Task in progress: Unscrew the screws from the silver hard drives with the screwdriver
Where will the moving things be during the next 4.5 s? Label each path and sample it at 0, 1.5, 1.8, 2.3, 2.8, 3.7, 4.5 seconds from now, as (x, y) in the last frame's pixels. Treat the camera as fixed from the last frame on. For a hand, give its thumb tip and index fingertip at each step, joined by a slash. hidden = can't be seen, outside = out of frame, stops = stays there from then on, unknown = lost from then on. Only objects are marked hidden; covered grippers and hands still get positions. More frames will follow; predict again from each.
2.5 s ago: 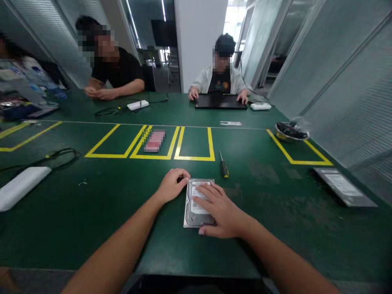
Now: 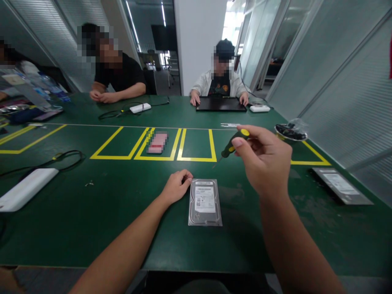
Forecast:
black and yellow screwdriver: (232, 146) (207, 159) (202, 160) (200, 161) (199, 161) (197, 163) (195, 163)
right hand: (236, 139)/(237, 130) (209, 149)/(207, 146) (203, 152)/(202, 149) (201, 154)/(200, 151) (199, 155)/(199, 153) (197, 160)/(194, 154) (198, 159)/(193, 155)

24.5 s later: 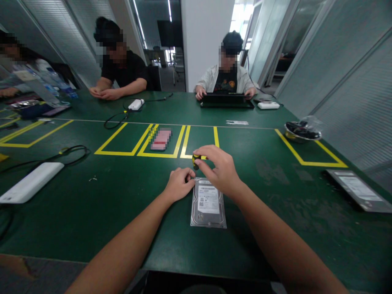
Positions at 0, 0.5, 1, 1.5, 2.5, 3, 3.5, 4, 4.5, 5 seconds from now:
black and yellow screwdriver: (195, 164) (196, 163) (196, 163) (196, 163) (213, 150) (220, 148) (220, 154) (220, 162) (226, 173) (230, 176)
left hand: (194, 180)/(193, 179) (193, 179)/(193, 178) (194, 179)/(193, 179) (193, 179)/(192, 179) (202, 186)/(196, 178) stops
right hand: (198, 160)/(193, 156) (198, 160)/(193, 154) (198, 162)/(193, 155) (198, 163)/(192, 155) (216, 148)/(212, 137) (216, 148)/(215, 140) (217, 153)/(218, 150) (220, 162)/(219, 159) (228, 182)/(226, 173) (229, 180)/(231, 177)

